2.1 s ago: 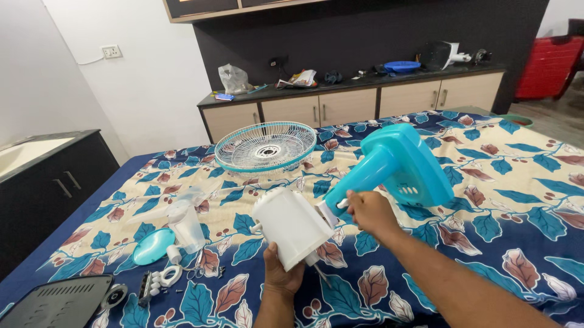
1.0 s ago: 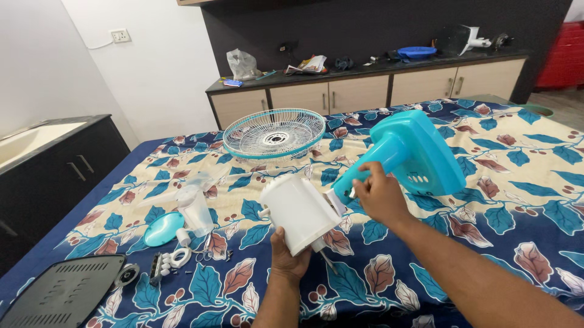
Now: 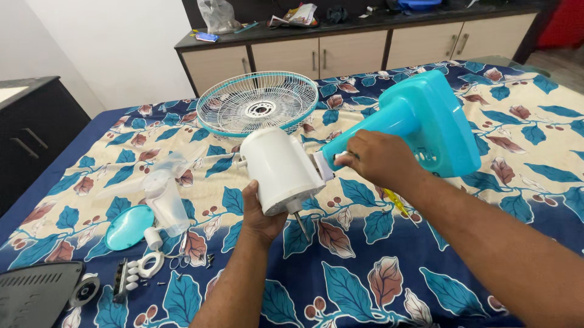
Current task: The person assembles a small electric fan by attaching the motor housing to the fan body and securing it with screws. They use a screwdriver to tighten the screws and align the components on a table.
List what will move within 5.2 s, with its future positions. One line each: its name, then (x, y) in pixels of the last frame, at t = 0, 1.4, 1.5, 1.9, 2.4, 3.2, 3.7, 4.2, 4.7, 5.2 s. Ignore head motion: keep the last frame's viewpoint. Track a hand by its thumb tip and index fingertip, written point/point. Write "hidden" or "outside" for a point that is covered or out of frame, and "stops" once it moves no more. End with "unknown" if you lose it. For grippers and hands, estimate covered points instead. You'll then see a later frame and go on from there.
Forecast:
turquoise fan body with white motor housing: (374, 128) (356, 124) (357, 122) (357, 123) (359, 125) (362, 121) (360, 124) stops
yellow screwdriver: (396, 201) (396, 201) (396, 201) (396, 201) (396, 201) (396, 201) (396, 201) (361, 203) (326, 204) (308, 217)
white wing knob: (341, 157) (341, 150) (341, 150) (340, 151) (345, 157) (324, 126) (320, 131) stops
left hand: (252, 180)/(278, 166) (256, 184)/(279, 170) (256, 184)/(279, 170) (261, 185)/(279, 167) (264, 181)/(282, 167) (244, 154)/(264, 145) (246, 159)/(251, 166) (245, 176)/(244, 176) (235, 225)/(231, 220) (154, 251)/(150, 250)
right hand: (336, 164)/(354, 155) (350, 148)/(343, 161) (354, 149)/(346, 166) (351, 148)/(346, 162) (393, 139)/(427, 118) (429, 117)/(447, 108) (418, 123)/(441, 100) (366, 182)/(373, 164) (330, 208)/(319, 202) (243, 256)/(241, 251)

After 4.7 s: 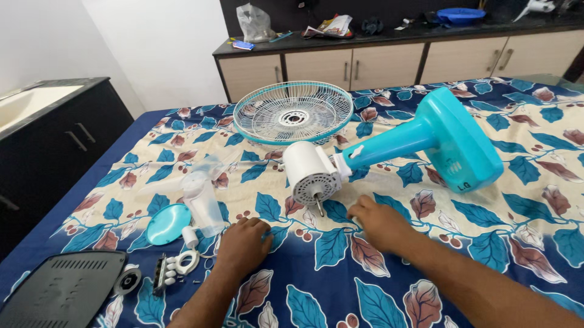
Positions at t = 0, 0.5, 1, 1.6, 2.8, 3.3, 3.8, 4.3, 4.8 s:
turquoise fan body with white motor housing: (392, 146) (392, 146) (392, 146) (392, 146) (388, 142) (383, 137) (383, 139) (384, 137) (385, 134)
yellow screwdriver: (357, 221) (336, 234) (316, 246) (307, 256) stops
white wing knob: (357, 151) (357, 151) (357, 151) (357, 151) (352, 139) (349, 131) stops
left hand: (270, 237)/(266, 232) (195, 257)/(191, 255) (230, 268)/(230, 261) (244, 249)/(240, 247) (310, 173)/(312, 180) (301, 160)/(316, 175) (314, 175)/(315, 164) (314, 160)/(313, 156) (316, 161)/(314, 157)
right hand: (363, 227)/(351, 220) (277, 268)/(275, 264) (245, 270)/(240, 266) (277, 243)/(278, 237) (358, 204)/(362, 182) (318, 188)/(315, 137) (314, 195)/(317, 141) (318, 195)/(319, 139) (328, 157)/(334, 131)

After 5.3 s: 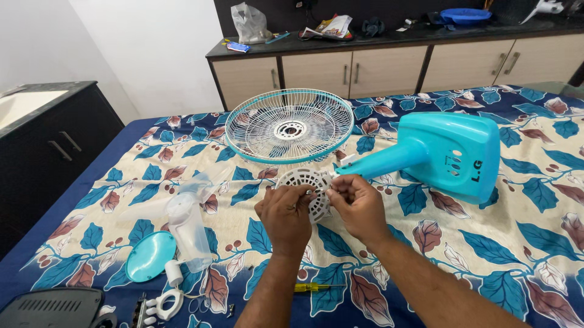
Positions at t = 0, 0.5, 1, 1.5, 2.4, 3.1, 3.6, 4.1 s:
yellow screwdriver: (312, 287) (312, 287) (312, 287) (312, 287) (312, 287) (299, 286) (327, 257) (376, 196)
left hand: (314, 191)/(311, 189) (315, 192)/(313, 190) (319, 196)/(317, 192) (313, 196)/(310, 192) (311, 200)/(312, 196) (307, 203)/(302, 192) (303, 197)/(305, 191) (301, 175)/(303, 177)
right hand: (327, 191)/(329, 187) (323, 198)/(322, 192) (322, 198)/(325, 192) (317, 202)/(320, 193) (317, 200)/(326, 181) (309, 292)/(310, 278) (331, 257)/(334, 246) (353, 194)/(354, 188)

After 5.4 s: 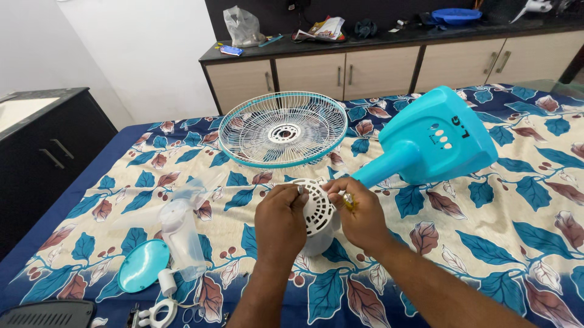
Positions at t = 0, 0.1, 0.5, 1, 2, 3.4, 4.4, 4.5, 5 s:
turquoise fan body with white motor housing: (385, 165) (386, 167) (389, 170) (392, 174) (391, 175) (392, 175) (393, 173) (393, 173) (401, 170)
yellow screwdriver: (348, 200) (346, 208) (345, 220) (344, 229) (336, 228) (334, 240) (330, 234) (328, 225) (373, 181)
white wing knob: (339, 174) (340, 176) (344, 176) (352, 174) (350, 177) (351, 176) (350, 176) (350, 176) hidden
left hand: (305, 193)/(303, 190) (308, 192)/(307, 189) (313, 199)/(314, 192) (318, 214)/(321, 206) (317, 215)/(322, 208) (318, 216)/(324, 208) (319, 213)/(323, 206) (310, 219)/(321, 205) (317, 212)/(319, 203)
right hand: (328, 195)/(330, 193) (329, 198)/(330, 196) (337, 213)/(331, 208) (332, 215)/(333, 208) (333, 217)/(326, 210) (334, 220)/(330, 209) (329, 222)/(328, 214) (325, 220)/(328, 214) (351, 203)/(350, 183)

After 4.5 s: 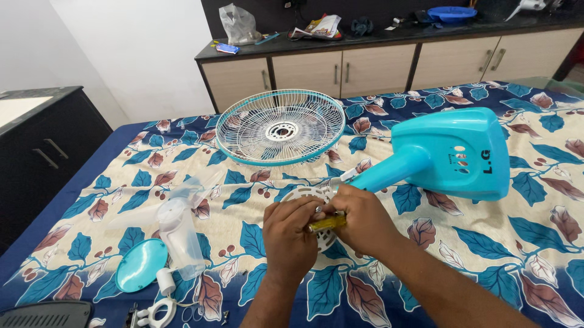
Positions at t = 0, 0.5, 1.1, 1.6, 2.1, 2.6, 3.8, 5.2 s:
turquoise fan body with white motor housing: (391, 170) (399, 167) (407, 165) (407, 166) (403, 166) (405, 167) (404, 173) (411, 177)
yellow screwdriver: (327, 223) (370, 178) (341, 178) (347, 178) (340, 185) (340, 188) (343, 193) (352, 208)
left hand: (309, 218)/(320, 204) (316, 210)/(318, 202) (314, 208)/(317, 203) (314, 210)/(317, 202) (314, 210)/(317, 205) (315, 212)/(318, 207) (318, 217)/(321, 212) (324, 224)/(326, 218)
right hand: (324, 218)/(326, 212) (350, 201)/(349, 181) (336, 190)/(357, 152) (340, 187)/(360, 157) (337, 194)/(349, 169) (331, 192)/(342, 171) (352, 198)/(353, 182) (350, 216)/(364, 197)

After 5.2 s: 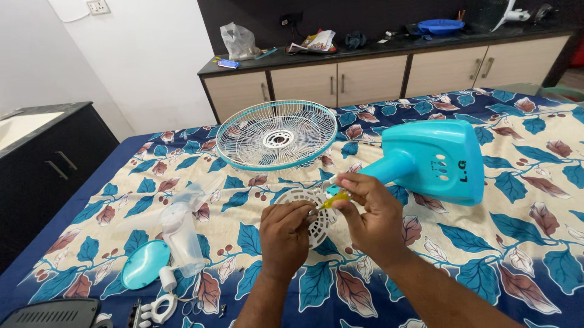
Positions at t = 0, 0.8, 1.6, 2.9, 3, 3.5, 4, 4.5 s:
turquoise fan body with white motor housing: (387, 169) (384, 168) (383, 166) (374, 178) (376, 180) (384, 182) (383, 190) (384, 189)
yellow screwdriver: (336, 199) (334, 190) (328, 187) hidden hidden (357, 232) (356, 234) (347, 258)
white wing knob: hidden hidden hidden (335, 182) (340, 182) (346, 182) (342, 197) (344, 196)
left hand: (312, 215)/(313, 209) (312, 208)/(314, 203) (312, 207)/(311, 202) (318, 233)/(302, 205) (321, 239)/(311, 209) (322, 238)/(305, 221) (312, 265)/(294, 235) (300, 278)/(274, 256)
right hand: (334, 205)/(346, 188) (342, 191)/(343, 174) (331, 190)/(337, 172) (324, 226)/(324, 220) (326, 230)/(326, 222) (351, 241)/(347, 226) (355, 229)/(363, 225) (354, 261)/(352, 252)

